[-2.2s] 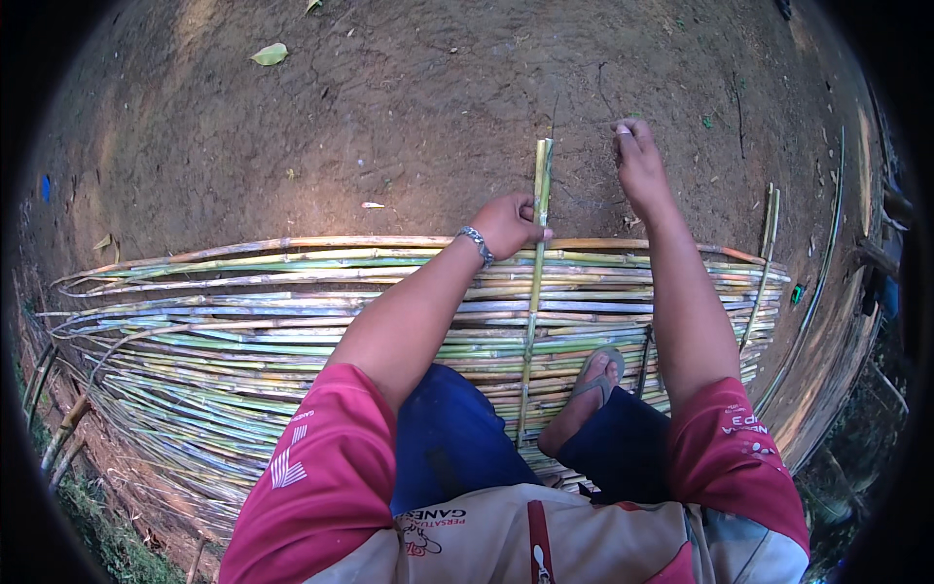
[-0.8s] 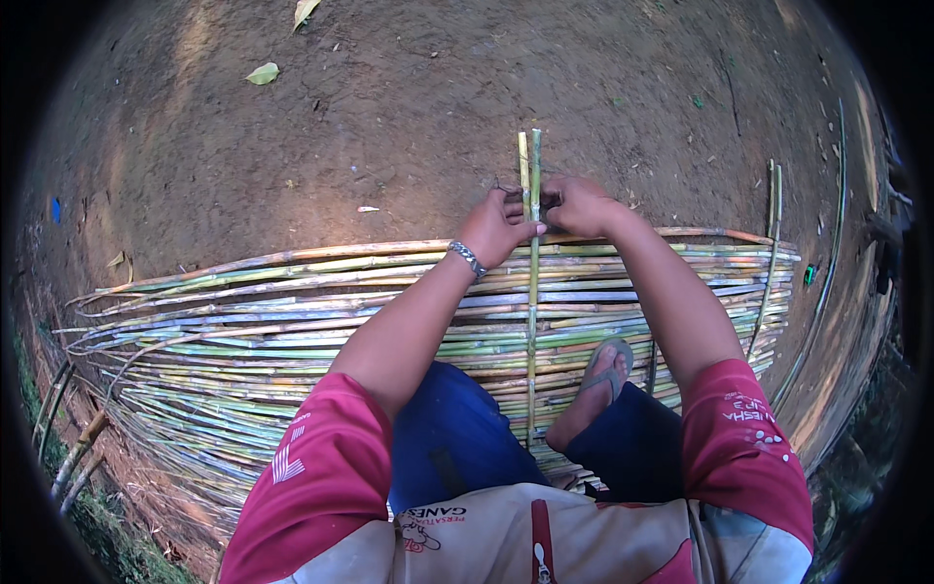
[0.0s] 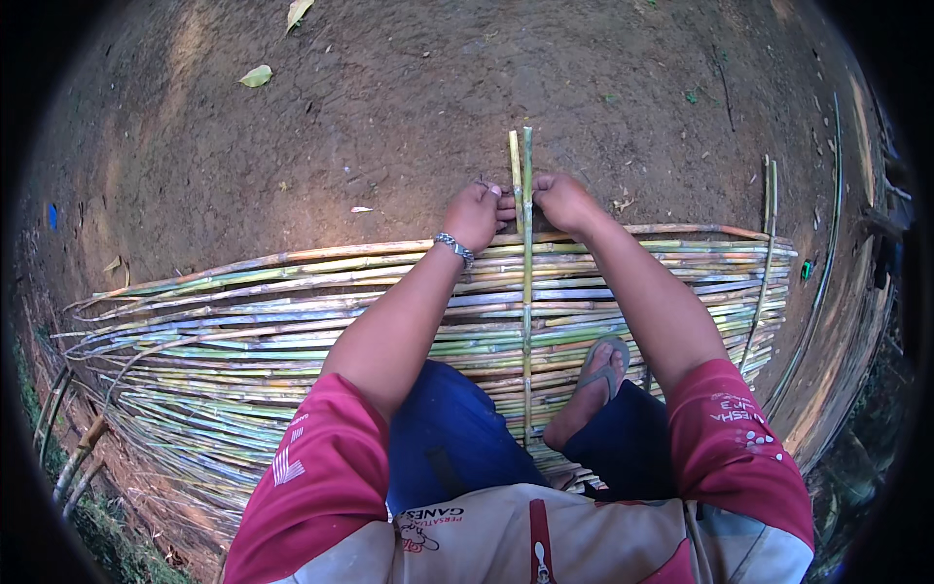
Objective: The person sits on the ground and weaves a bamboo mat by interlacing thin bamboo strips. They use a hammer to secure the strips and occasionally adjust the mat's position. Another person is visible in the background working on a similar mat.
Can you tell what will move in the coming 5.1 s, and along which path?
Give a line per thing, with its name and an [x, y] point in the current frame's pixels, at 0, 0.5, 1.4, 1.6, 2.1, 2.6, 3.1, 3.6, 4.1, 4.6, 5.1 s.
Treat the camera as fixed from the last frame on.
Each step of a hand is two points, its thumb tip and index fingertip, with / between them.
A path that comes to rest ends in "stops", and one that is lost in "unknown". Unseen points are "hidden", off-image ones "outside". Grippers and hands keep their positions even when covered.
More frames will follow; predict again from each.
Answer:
thin dark tie wire: [509, 194] [512, 201] hidden hidden hidden [558, 182] [567, 183] [576, 185] [586, 187] hidden hidden
left hand: [495, 186]/[507, 193] [497, 190]/[508, 197] [505, 233]/[503, 225] [501, 235]/[498, 229] [500, 237]/[497, 226] [503, 229]/[494, 188] [504, 236]/[487, 196] [511, 255]/[488, 213] [516, 248]/[494, 207] [522, 246]/[512, 213] [531, 251]/[519, 222]
right hand: [532, 196]/[523, 196] [537, 199]/[528, 194] [538, 239]/[541, 233] [533, 240]/[535, 235] [529, 248]/[534, 240] [530, 247]/[536, 238] [534, 253]/[535, 244] [535, 254]/[533, 241] [552, 240]/[546, 232] [533, 223]/[542, 209] [529, 200]/[543, 214]

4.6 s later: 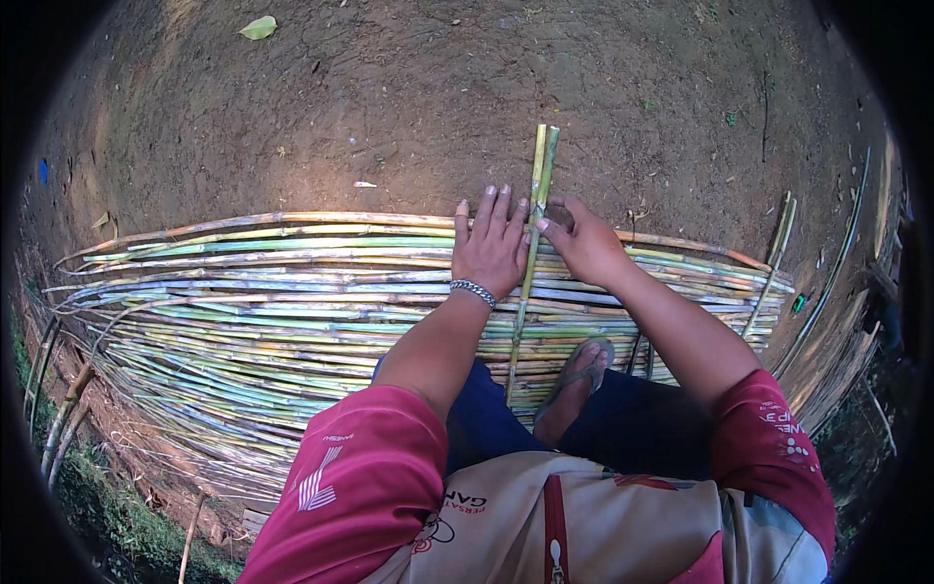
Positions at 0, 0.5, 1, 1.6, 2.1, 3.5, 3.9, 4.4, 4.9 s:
thin dark tie wire: hidden hidden hidden [562, 238] [527, 257] [596, 272] [618, 268] [602, 216] [581, 182]
left hand: [527, 239]/[522, 203] [536, 247]/[528, 215] [537, 255]/[532, 221] [538, 251]/[536, 217] [537, 253]/[539, 218] [537, 251]/[525, 204] [543, 246]/[525, 197] unknown
right hand: [543, 221]/[554, 205] [542, 195]/[554, 209] [539, 195]/[558, 209] [587, 265]/[592, 265] [531, 268]/[534, 261] [546, 227]/[557, 230] [570, 224]/[566, 223] [563, 235]/[566, 224] [599, 266]/[595, 239]

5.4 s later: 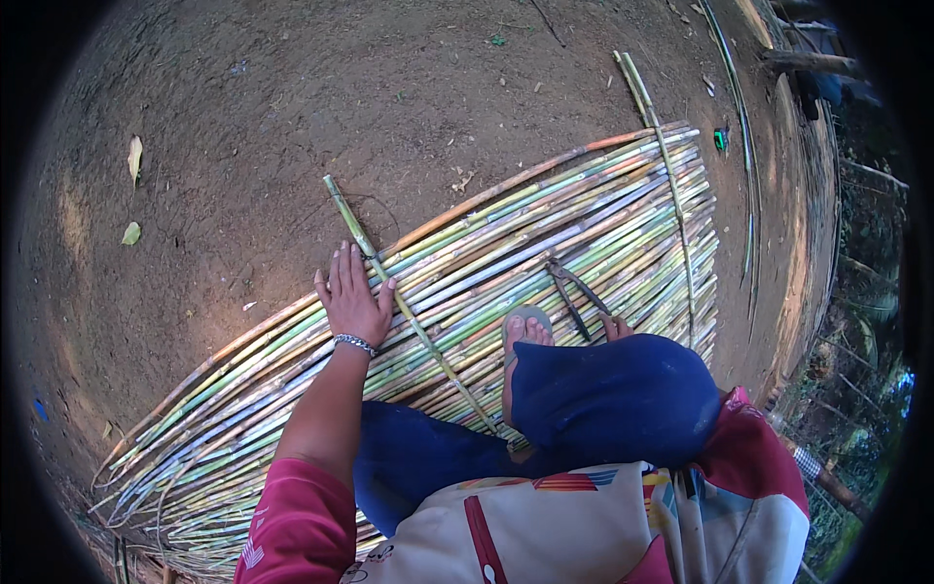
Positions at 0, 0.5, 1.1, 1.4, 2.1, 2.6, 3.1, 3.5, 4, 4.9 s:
dark metal pincers: [576, 296] [572, 292] [572, 294] [470, 257] [376, 233] [369, 244] [372, 245] [382, 252] [373, 254] [350, 266]
left hand: [388, 280]/[351, 246] [396, 299]/[340, 259] [410, 296]/[353, 254] stops
right hand: [595, 341]/[603, 310] [594, 338]/[594, 309] [619, 318]/[618, 309] [567, 252]/[550, 243] [439, 212]/[431, 199] [425, 221]/[425, 202] [425, 227]/[426, 210] [443, 229]/[436, 215] [436, 238]/[430, 217] [394, 253]/[387, 235]

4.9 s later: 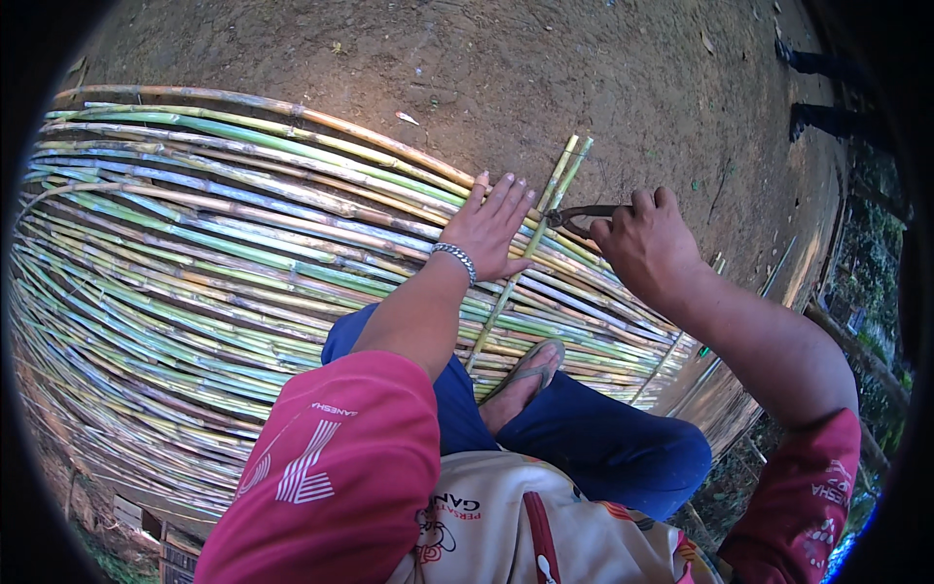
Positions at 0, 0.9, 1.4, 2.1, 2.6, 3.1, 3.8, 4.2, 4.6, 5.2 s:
dark metal pincers: [587, 220] [591, 202] [594, 266] [594, 264] [595, 257] [586, 279] [574, 270] [588, 266] [586, 273] [574, 280]
right hand: [622, 251]/[616, 232] [637, 184]/[604, 173] [619, 289]/[601, 280] [616, 281]/[610, 280] [612, 262]/[609, 269] [599, 295]/[585, 294] [581, 328]/[598, 282] [610, 318]/[615, 281] [589, 304]/[584, 311] [569, 318]/[569, 328]

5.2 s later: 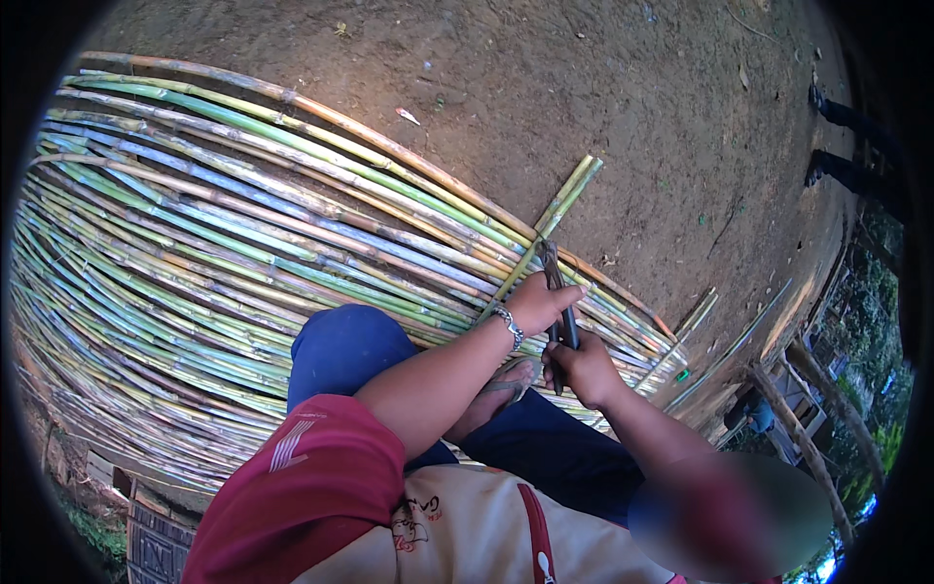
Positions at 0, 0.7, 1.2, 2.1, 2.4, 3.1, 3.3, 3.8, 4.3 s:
dark metal pincers: [560, 307] [594, 300] [611, 249] [596, 295] [602, 294] [620, 227] [621, 224] [607, 293] [612, 248]
left hand: [586, 283]/[566, 307] [582, 250]/[590, 264] [592, 221]/[602, 228] [601, 269]/[606, 295] [602, 256]/[613, 270] [611, 206]/[624, 212] [608, 202]/[622, 213] [602, 251]/[616, 276] [606, 226]/[619, 239]
right hand: [549, 344]/[548, 353] [604, 331]/[621, 310] [657, 267]/[635, 239] [614, 311]/[601, 326] [611, 330]/[617, 311] [658, 226]/[648, 209] [658, 224]/[648, 209] [618, 308]/[614, 318] [653, 271]/[647, 230]

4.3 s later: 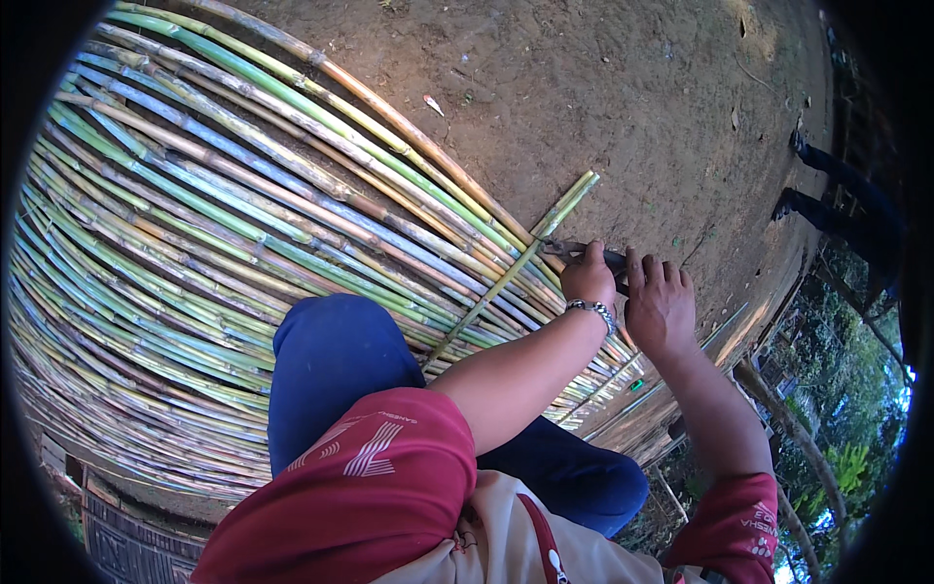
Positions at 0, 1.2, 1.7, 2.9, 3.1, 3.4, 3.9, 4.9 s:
dark metal pincers: [601, 261] [591, 295] [570, 298] [528, 319] [533, 334] [588, 315] [540, 343] [493, 318]
thin dark tie wire: hidden hidden hidden hidden hidden hidden [638, 319] [496, 246]
left hand: [595, 239]/[606, 253] [593, 257]/[602, 264] [588, 273]/[589, 288] [535, 284]/[527, 293] [545, 284]/[543, 295] [595, 266]/[589, 285] [582, 301]/[572, 311] [524, 283]/[516, 269]
right hand: [640, 286]/[638, 249] [590, 333]/[602, 341] [576, 356]/[588, 323] [532, 337]/[552, 311] [561, 328]/[557, 322] [516, 377]/[500, 377] [625, 321]/[619, 309] [488, 370]/[518, 310]

